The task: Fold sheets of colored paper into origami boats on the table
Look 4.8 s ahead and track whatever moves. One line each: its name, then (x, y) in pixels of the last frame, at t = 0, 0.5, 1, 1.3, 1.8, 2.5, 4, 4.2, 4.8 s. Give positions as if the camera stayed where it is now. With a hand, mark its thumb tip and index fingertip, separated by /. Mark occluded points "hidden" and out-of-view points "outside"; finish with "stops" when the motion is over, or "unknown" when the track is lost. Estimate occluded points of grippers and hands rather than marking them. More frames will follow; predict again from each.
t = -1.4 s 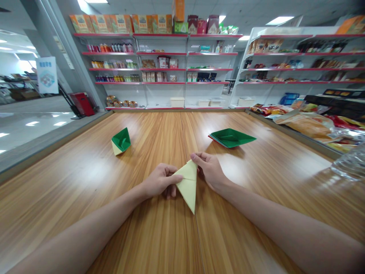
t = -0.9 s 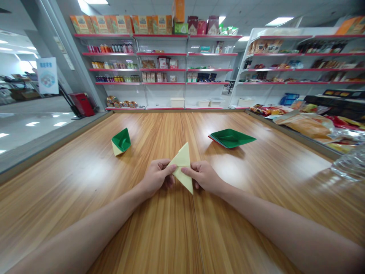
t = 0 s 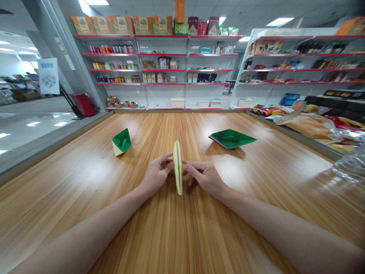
pale yellow origami boat: (178, 167) (178, 176) (179, 176) (179, 173) (180, 170) (180, 167) (182, 165) (183, 167) (183, 170)
left hand: (179, 163)/(182, 160) (178, 172)/(190, 166) (179, 174)/(191, 161) (183, 173)/(191, 159) (182, 169)/(185, 151) (175, 161)/(181, 152) (182, 170)/(182, 158) (183, 172)/(184, 166) (181, 172)/(176, 178)
right hand: (187, 166)/(181, 170) (181, 177)/(178, 172) (181, 182)/(178, 173) (178, 183)/(180, 174) (181, 179)/(178, 166) (188, 165)/(180, 159) (182, 174)/(185, 152) (183, 175)/(184, 164) (182, 175)/(187, 176)

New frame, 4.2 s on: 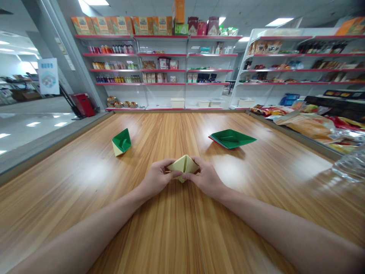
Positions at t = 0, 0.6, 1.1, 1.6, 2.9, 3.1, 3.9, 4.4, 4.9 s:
pale yellow origami boat: (184, 167) (184, 170) (183, 180) (182, 182) (178, 182) (178, 182) (171, 174) (170, 165) (173, 159)
left hand: (183, 172)/(184, 166) (182, 172)/(176, 178) (183, 172)/(182, 164) (184, 174)/(182, 164) (183, 171)/(184, 164) (182, 170)/(183, 163) (169, 156)/(173, 159) (154, 145)/(161, 149) (171, 164)/(171, 146)
right hand: (183, 175)/(184, 164) (183, 175)/(187, 176) (185, 170)/(181, 164) (184, 173)/(182, 163) (183, 173)/(184, 167) (183, 172)/(184, 166) (184, 175)/(187, 175) (184, 172)/(188, 179) (187, 170)/(191, 177)

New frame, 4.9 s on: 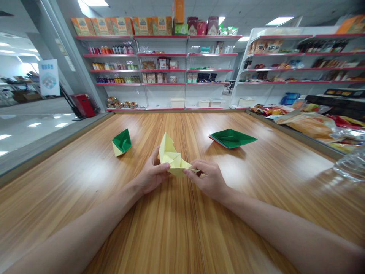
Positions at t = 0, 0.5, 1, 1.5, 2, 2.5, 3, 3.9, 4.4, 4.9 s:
pale yellow origami boat: (173, 160) (170, 159) (178, 162) (177, 162) (169, 185) (169, 193) (170, 195) (170, 171) (170, 160) (169, 171)
stack of multicolored paper boats: (232, 139) (232, 139) (232, 139) (232, 139) (232, 139) (232, 139) (232, 139) (233, 137) (228, 142) (186, 161)
left hand: (171, 165)/(171, 146) (170, 158)/(168, 148) (187, 178)/(181, 155) (182, 166)/(180, 157) (175, 165)/(185, 180) (181, 175)/(188, 181) (191, 186)/(191, 181) unknown
right hand: (187, 170)/(191, 178) (182, 179)/(189, 183) (182, 187)/(172, 171) (182, 183)/(173, 175) (189, 166)/(187, 162) (192, 170)/(190, 168) (190, 162)/(190, 169) (222, 140)/(222, 133) (229, 142)/(229, 143) (202, 170)/(197, 170)

